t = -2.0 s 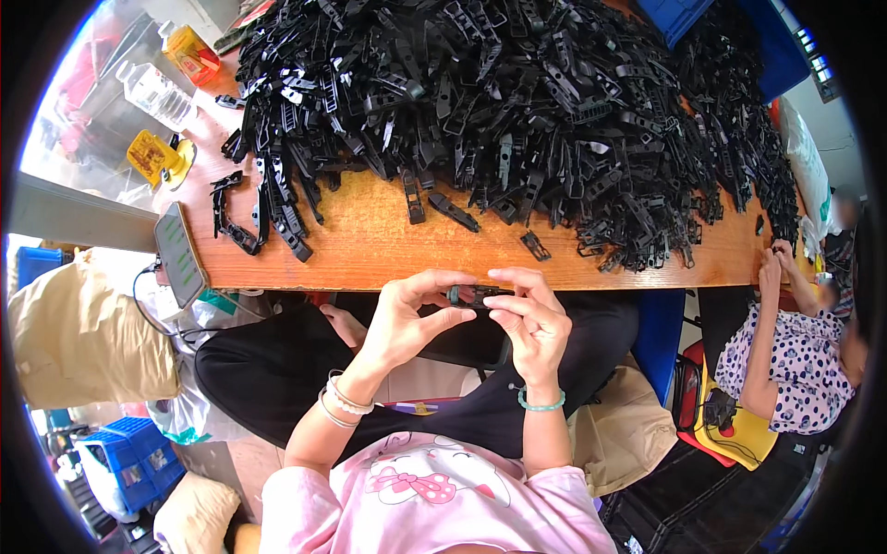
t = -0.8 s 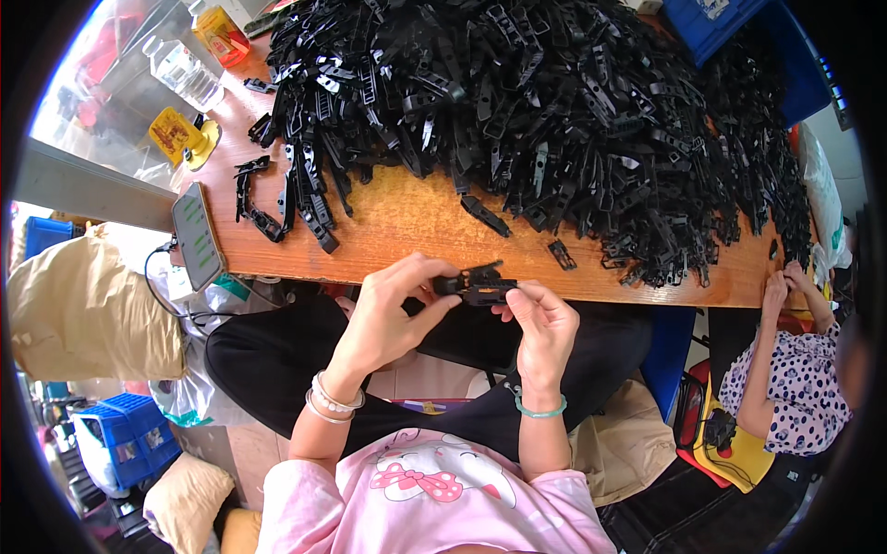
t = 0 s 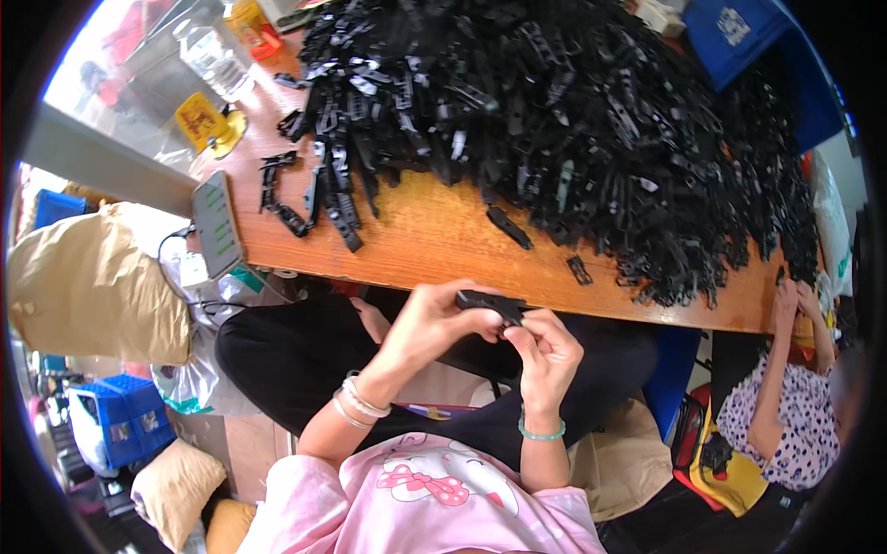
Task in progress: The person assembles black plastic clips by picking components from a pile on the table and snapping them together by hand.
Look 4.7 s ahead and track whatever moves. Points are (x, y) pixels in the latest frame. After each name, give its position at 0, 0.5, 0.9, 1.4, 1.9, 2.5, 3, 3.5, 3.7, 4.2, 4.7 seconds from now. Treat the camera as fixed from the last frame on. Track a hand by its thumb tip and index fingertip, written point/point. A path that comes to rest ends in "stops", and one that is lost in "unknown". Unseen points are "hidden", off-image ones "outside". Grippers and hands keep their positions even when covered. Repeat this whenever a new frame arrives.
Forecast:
black plastic clip body: (491, 306) (482, 307) (472, 313) (470, 314) (469, 343) hidden hidden hidden hidden hidden hidden
black clip lever plate: (313, 197) (313, 197) (302, 173) (443, 281) (460, 339) hidden hidden hidden hidden hidden hidden
black plastic clip frame: (344, 209) (344, 209) (344, 209) (344, 209) (344, 209) (353, 206) (482, 320) (489, 325) (482, 303) (450, 310) (456, 313)
black clip lever plate: (346, 234) (346, 234) (346, 234) (346, 234) (346, 234) (346, 234) (346, 234) (346, 234) (370, 253) (448, 300) (455, 303)
small black clip insert: (579, 270) (579, 270) (579, 270) (579, 270) (579, 270) (579, 270) (491, 317) hidden hidden hidden hidden
left hand: (497, 317)/(500, 302) (416, 276)/(420, 279) (301, 187)/(291, 192) (443, 318)/(445, 278) (472, 366)/(474, 321) (362, 210)/(351, 214) (483, 336)/(488, 301) (384, 282)/(395, 258) (368, 267)/(369, 242) (419, 293)/(435, 282) (427, 302)/(440, 286)
right hand: (508, 325)/(516, 326) (498, 315)/(499, 299) (490, 319)/(487, 305) (473, 323)/(476, 301) (481, 340)/(487, 314) (575, 288)/(579, 286) (503, 312)/(509, 304) (495, 338)/(501, 326) (489, 317)/(491, 311) (477, 312)/(480, 314) (482, 320)/(485, 319)

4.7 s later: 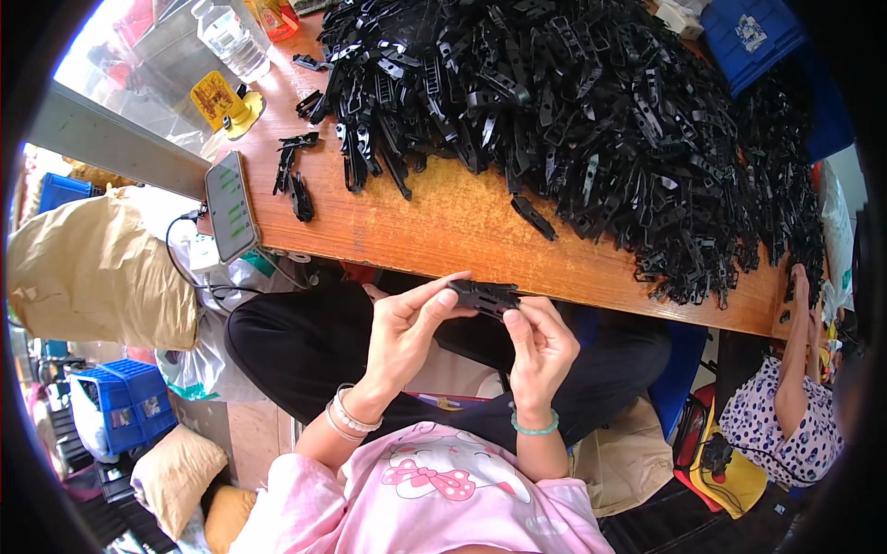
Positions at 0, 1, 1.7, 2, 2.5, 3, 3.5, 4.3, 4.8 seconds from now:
black plastic clip frame: (484, 301) (475, 302) (468, 316) (482, 319) (480, 334) hidden hidden hidden hidden
black clip lever plate: (353, 169) (356, 172) (466, 285) (476, 306) (477, 326) hidden hidden hidden hidden
black clip lever plate: (301, 198) (301, 198) (301, 198) (301, 198) (301, 198) (305, 184) (431, 217) (424, 200) (424, 200)
black plastic clip frame: hidden hidden (345, 172) (345, 172) (345, 172) (345, 172) (345, 172) (474, 258) (518, 299)
left hand: (452, 290)/(463, 273) (351, 177)/(347, 154) (451, 299)/(465, 272) (474, 340)/(478, 291) (479, 361)/(483, 315) (309, 188)/(293, 195) (424, 214)/(411, 206) (449, 267)/(445, 244) (501, 313)/(501, 283)
right hand: (505, 309)/(507, 308) (496, 311)/(493, 294) (484, 316)/(491, 310) (495, 321)/(507, 299) (499, 333)/(497, 311) (524, 323)/(517, 315) (524, 324)/(517, 317) (602, 290)/(608, 284) (584, 288)/(594, 290)

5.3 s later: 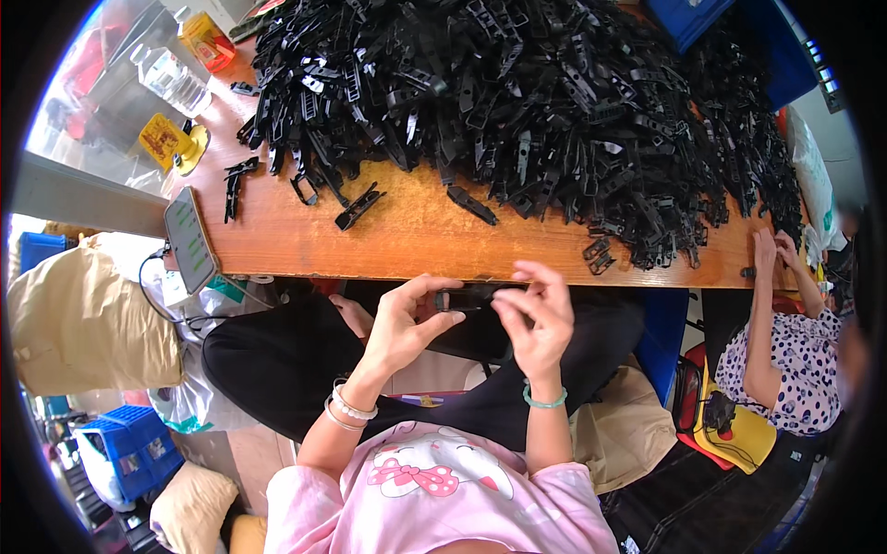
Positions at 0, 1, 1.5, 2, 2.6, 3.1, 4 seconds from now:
black clip lever plate: (359, 206) (435, 277) (428, 285) hidden hidden hidden hidden
black plastic clip frame: (462, 298) (433, 287) (419, 293) (432, 293) (433, 305) (431, 333) hidden
black clip lever plate: (334, 188) (334, 188) (334, 188) (334, 194) (429, 266) (434, 310) hidden
left hand: (455, 319)/(456, 287) (404, 268)/(412, 288) (444, 292)/(439, 291) (329, 204)/(339, 186) (421, 273)/(435, 268) (444, 351)/(451, 304) (294, 191)/(289, 190)
right hand: (496, 303)/(502, 291) (465, 285)/(462, 286) (442, 307)/(458, 302) (465, 297)/(464, 283) (464, 308)/(464, 286) (451, 334)/(461, 296) (467, 315)/(459, 306)

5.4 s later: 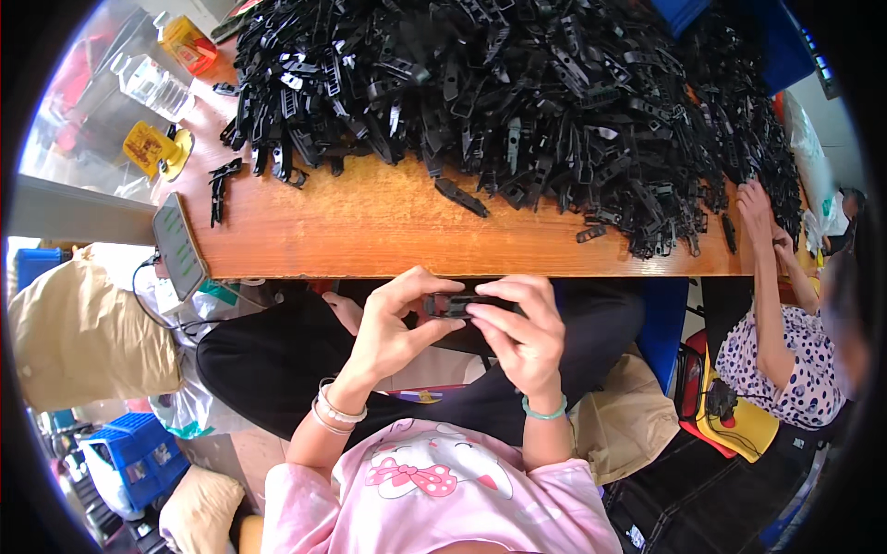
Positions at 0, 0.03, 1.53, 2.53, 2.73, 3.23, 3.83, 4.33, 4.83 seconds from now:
black plastic clip frame: (452, 306) (453, 306) (448, 288) (418, 286) (395, 315) (413, 322) hidden hidden hidden
black clip lever plate: (460, 197) (460, 197) (451, 277) hidden hidden hidden hidden hidden hidden
black clip lever plate: hidden hidden hidden (294, 206) (407, 267) (413, 302) hidden hidden hidden
black plastic clip frame: hidden hidden hidden hidden (281, 176) (281, 176) (281, 176) (281, 176) (333, 218)
left hand: (452, 323)/(453, 286) (452, 324)/(455, 287) (467, 295)/(454, 287) (305, 205)/(306, 193) (402, 278)/(393, 265) (417, 332)/(419, 285) (240, 199)/(233, 195) (241, 180)/(239, 162) (290, 203)/(282, 196)
right hand: (493, 310)/(492, 297) (482, 314)/(478, 300) (473, 299)/(487, 290) (439, 296)/(440, 276) (426, 314)/(424, 293) (431, 319)/(432, 291) (446, 319)/(437, 305) (464, 316)/(456, 307) (561, 274)/(559, 263)

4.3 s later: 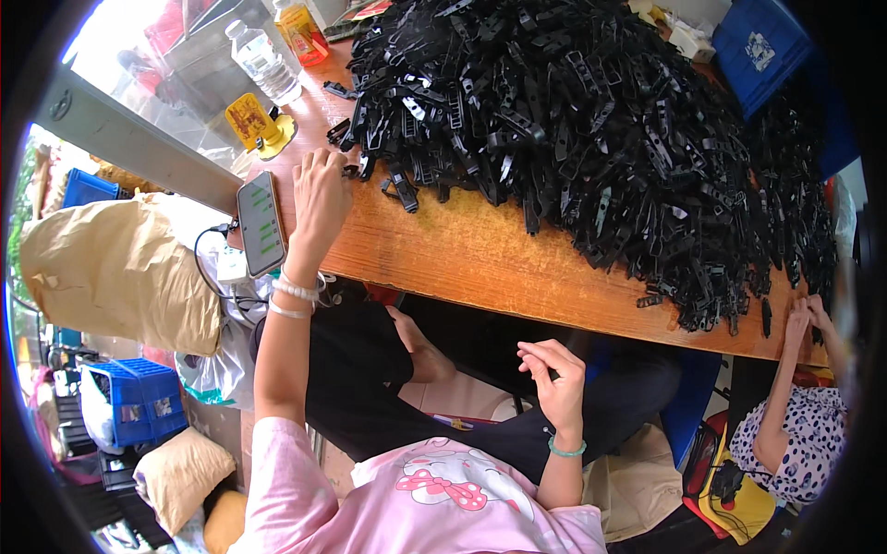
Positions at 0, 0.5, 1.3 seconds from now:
black clip lever plate: (405, 193) (408, 201) (436, 206)
black plastic clip frame: (389, 188) (436, 240) (530, 346)
left hand: (339, 179)/(340, 162) (386, 214)/(379, 206) (519, 325)/(542, 321)
right hand: (525, 354)/(520, 344) (617, 332)/(617, 321) (569, 352)/(577, 344)

